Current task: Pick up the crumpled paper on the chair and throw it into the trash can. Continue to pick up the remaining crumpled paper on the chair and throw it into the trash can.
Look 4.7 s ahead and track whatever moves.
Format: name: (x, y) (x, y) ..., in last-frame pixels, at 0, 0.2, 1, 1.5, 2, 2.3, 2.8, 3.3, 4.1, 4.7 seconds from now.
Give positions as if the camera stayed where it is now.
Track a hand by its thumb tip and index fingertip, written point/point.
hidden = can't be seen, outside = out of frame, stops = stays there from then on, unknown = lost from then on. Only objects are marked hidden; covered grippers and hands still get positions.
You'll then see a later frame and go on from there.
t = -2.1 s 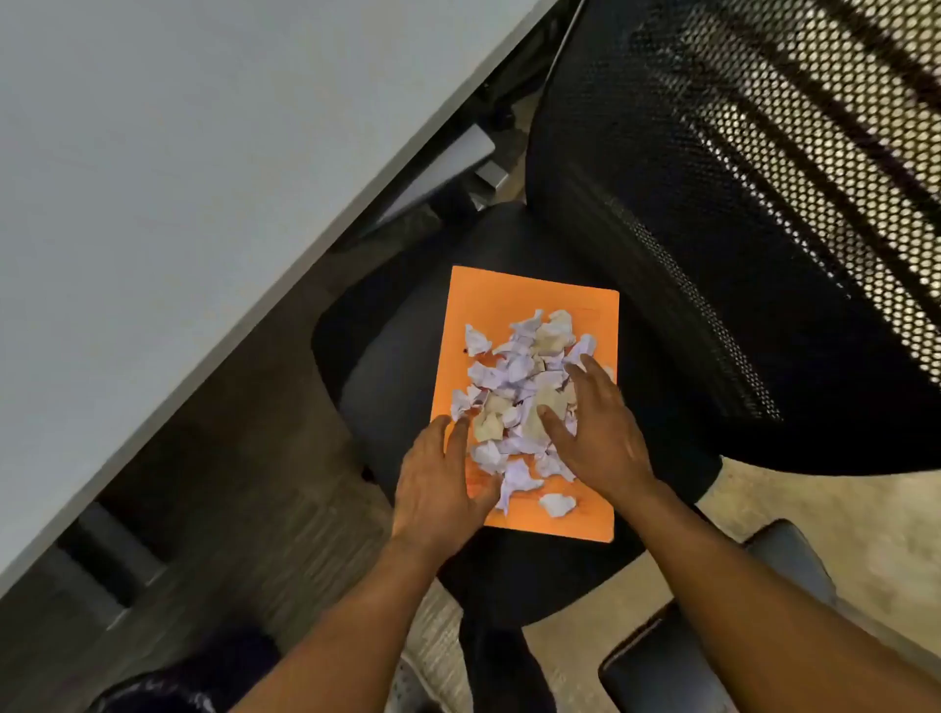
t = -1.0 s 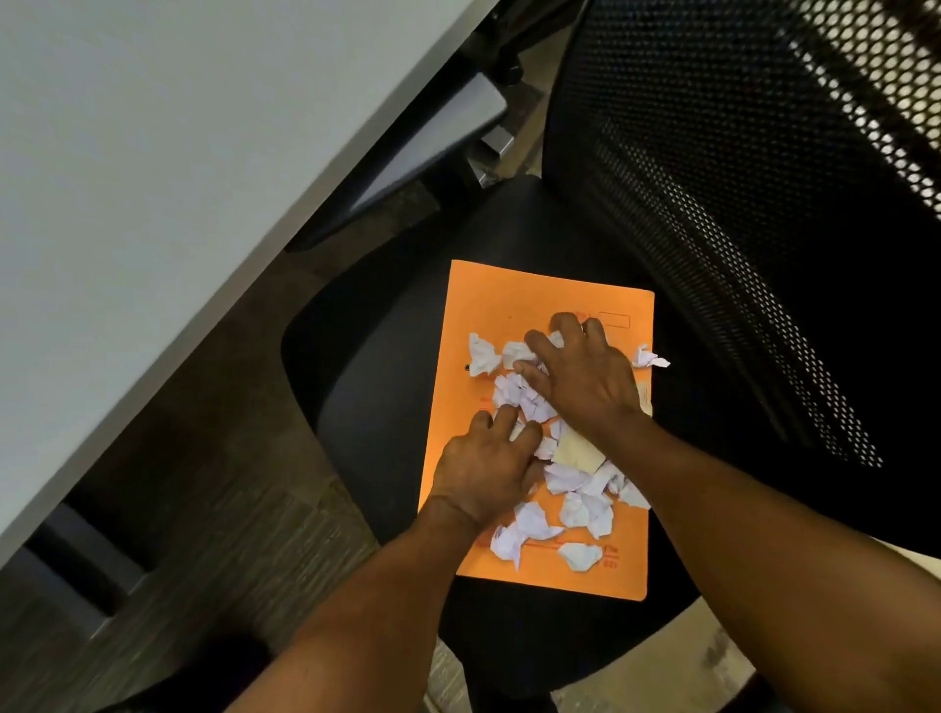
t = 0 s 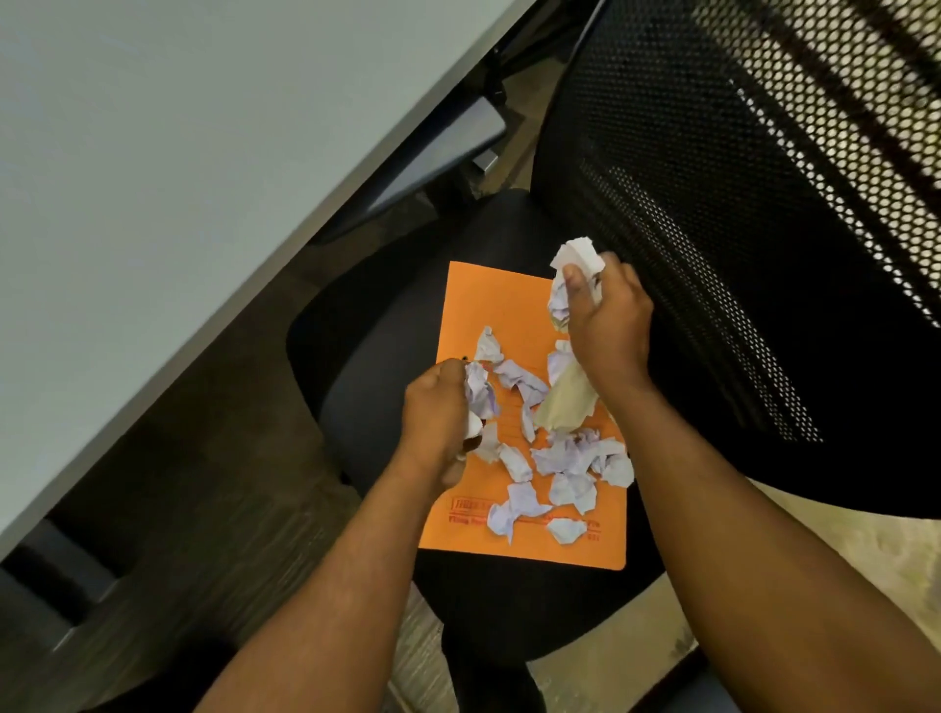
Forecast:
handful of crumpled white paper: (476, 400) (445, 411) outside outside outside outside outside outside hidden hidden
handful of crumpled white and beige paper: (573, 294) (555, 300) (167, 651) outside (188, 702) (188, 702) (188, 702) (188, 702) hidden hidden
handful of crumpled white paper: hidden hidden hidden hidden hidden hidden hidden (575, 459) (575, 459) (557, 420)
left hand: (461, 372)/(479, 383) (415, 396)/(434, 413) outside outside outside outside outside outside/(203, 712) (549, 544)/(522, 437) (538, 455)/(548, 343)
right hand: (575, 266)/(590, 263) (545, 281)/(558, 281) outside outside outside outside outside outside/(211, 679) (608, 415)/(658, 378) (534, 442)/(562, 371)

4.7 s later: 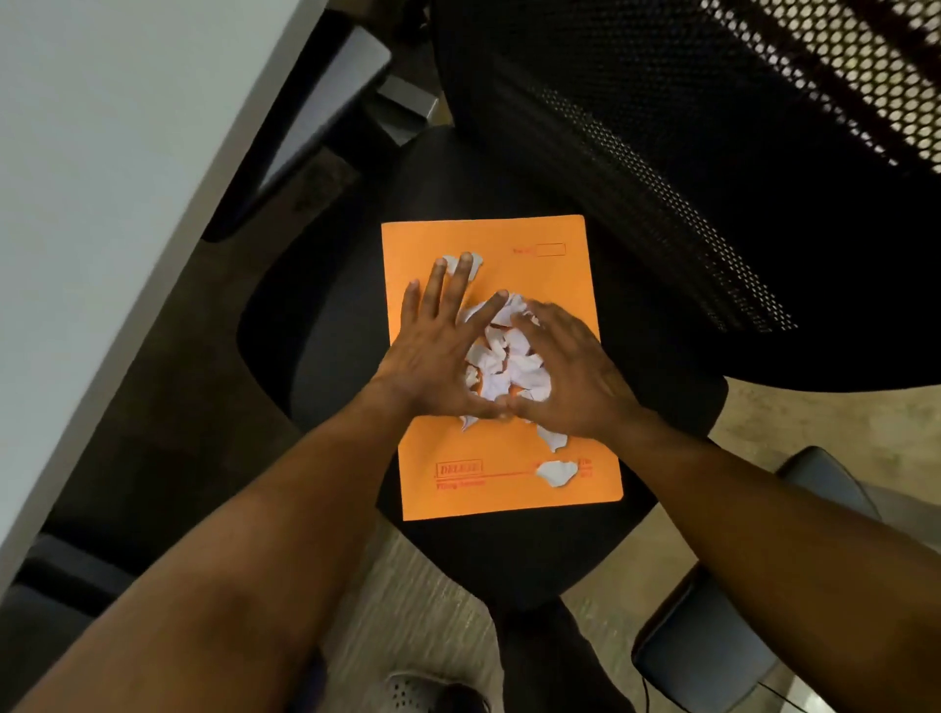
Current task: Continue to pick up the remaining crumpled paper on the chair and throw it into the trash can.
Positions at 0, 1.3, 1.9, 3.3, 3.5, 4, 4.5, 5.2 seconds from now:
handful of crumpled white paper: (485, 353) (456, 344) (308, 435) outside outside outside hidden hidden
handful of crumpled white paper: (525, 365) (522, 341) (374, 354) outside outside outside hidden hidden
small crumpled white paper scraps: hidden (498, 435) (498, 435) (498, 435) (498, 435) (498, 435) (498, 435) (519, 448)
left hand: (511, 405)/(498, 287) (432, 344)/(447, 351) (252, 475)/(276, 464) outside outside outside (263, 680)/(228, 628) (517, 466)/(522, 419)
right hand: (502, 393)/(520, 313) (514, 326)/(528, 324) (316, 375)/(329, 395) outside outside outside (234, 672)/(269, 579) (561, 407)/(577, 365)

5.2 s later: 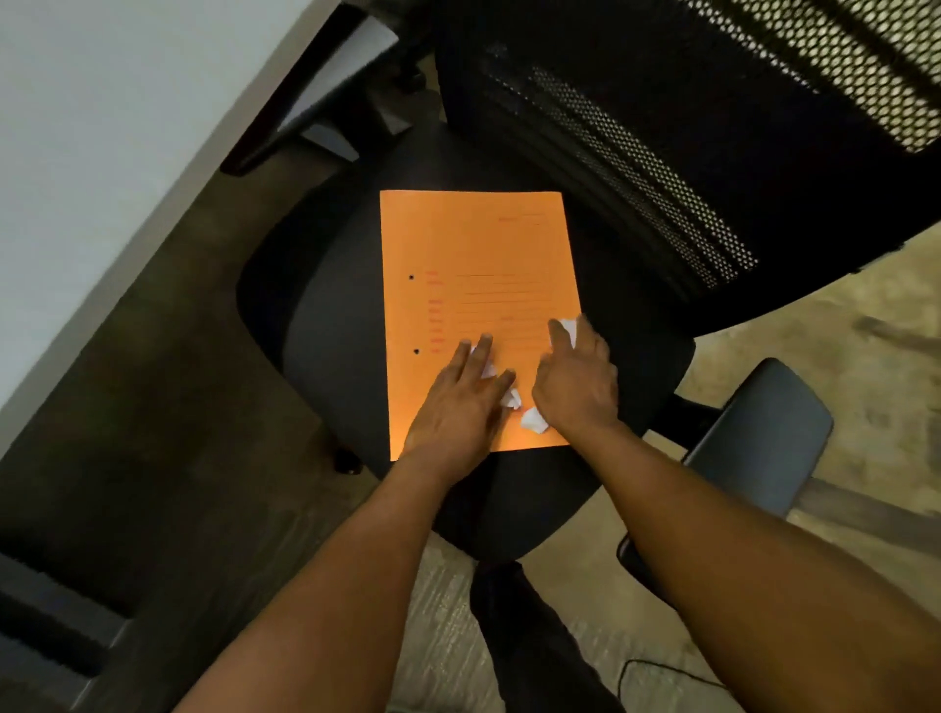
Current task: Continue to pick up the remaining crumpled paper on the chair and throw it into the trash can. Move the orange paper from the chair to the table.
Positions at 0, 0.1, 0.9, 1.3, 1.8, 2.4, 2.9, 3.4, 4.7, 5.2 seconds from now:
orange paper folder: (482, 316) (482, 316) (482, 316) (482, 316) (482, 316) (482, 316) (482, 316) (482, 316) (481, 348) (314, 291)
left hand: (503, 407)/(508, 366) (497, 397)/(495, 366) (350, 370)/(371, 389) (151, 620)/(198, 672) outside outside outside outside (389, 381)/(389, 343) (110, 430)/(58, 354)
right hand: (545, 355)/(558, 319) (534, 359)/(551, 328) (484, 321)/(474, 319) (165, 560)/(210, 612) outside outside outside outside/(127, 685) (546, 348)/(574, 351) (432, 313)/(452, 250)

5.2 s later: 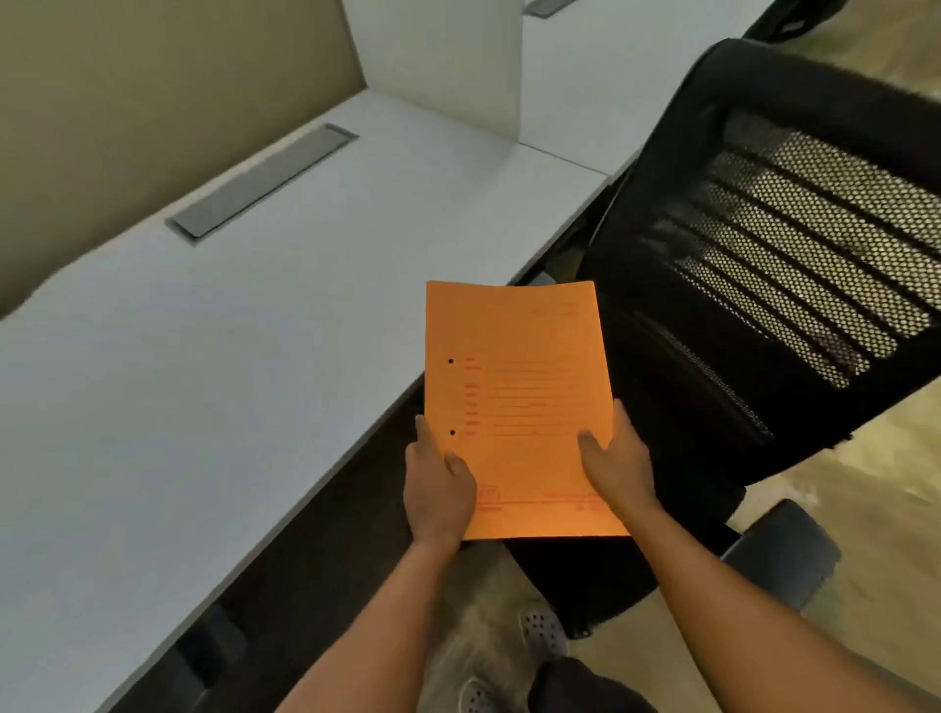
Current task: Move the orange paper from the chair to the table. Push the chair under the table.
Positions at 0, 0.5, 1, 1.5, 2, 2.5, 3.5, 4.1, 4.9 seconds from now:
orange paper folder: (519, 409) (277, 396) (165, 338) (162, 323) (134, 293) stops
left hand: (449, 451)/(430, 418) (212, 471)/(169, 448) (125, 384)/(77, 385) (140, 350)/(107, 364) (122, 332)/(85, 334) (118, 326)/(79, 327) (109, 408)/(67, 402) (131, 539)/(77, 513) (456, 646)/(358, 615)
right hand: (582, 427)/(593, 401) (319, 383)/(352, 324) (202, 315)/(219, 285) (181, 311)/(196, 279) (161, 292)/(178, 263) (159, 290)/(173, 261) (164, 347)/(188, 307) (219, 470)/(249, 393) (499, 563)/(479, 466)

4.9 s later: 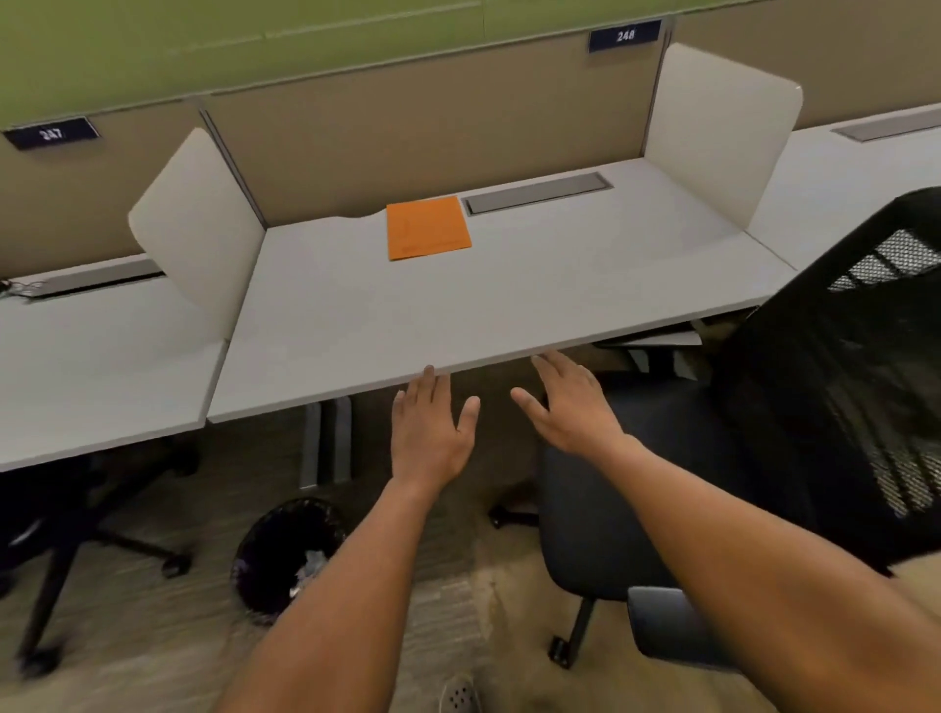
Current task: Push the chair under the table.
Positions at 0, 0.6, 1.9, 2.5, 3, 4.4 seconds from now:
black mesh office chair: (757, 448) (757, 448) outside outside (938, 664) outside
left hand: (473, 398)/(443, 370) (600, 570)/(578, 524) outside outside outside (626, 660)/(523, 527)
right hand: (515, 388)/(538, 355) (651, 546)/(663, 509) outside outside outside outside

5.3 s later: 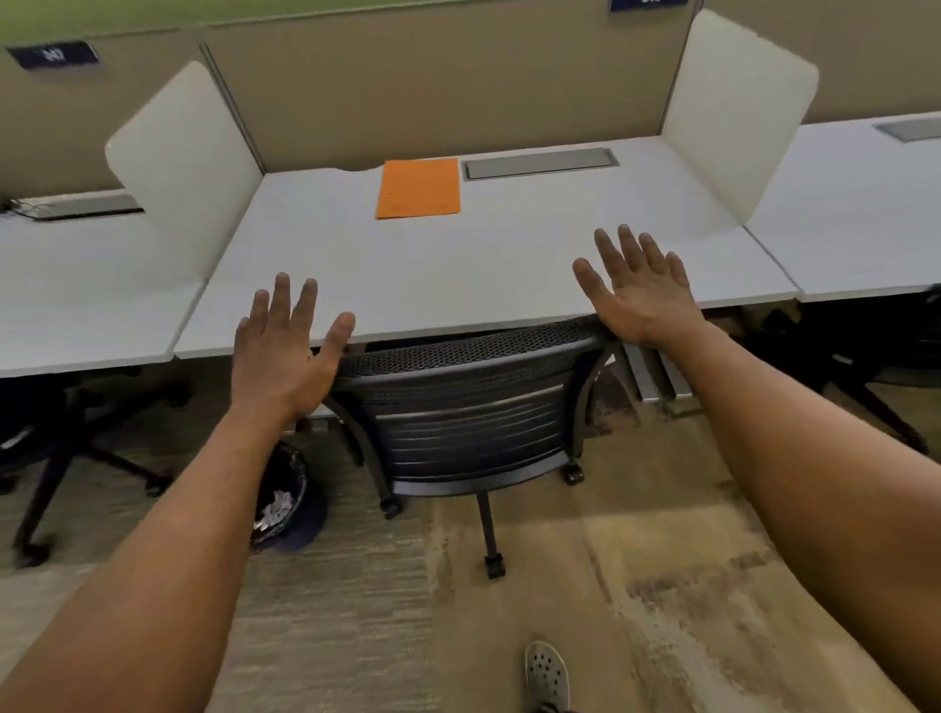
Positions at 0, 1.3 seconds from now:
black mesh office chair: (470, 426) (437, 331)
left hand: (346, 320)/(308, 281) (269, 245)/(254, 229)
right hand: (581, 266)/(601, 229) (486, 202)/(508, 195)

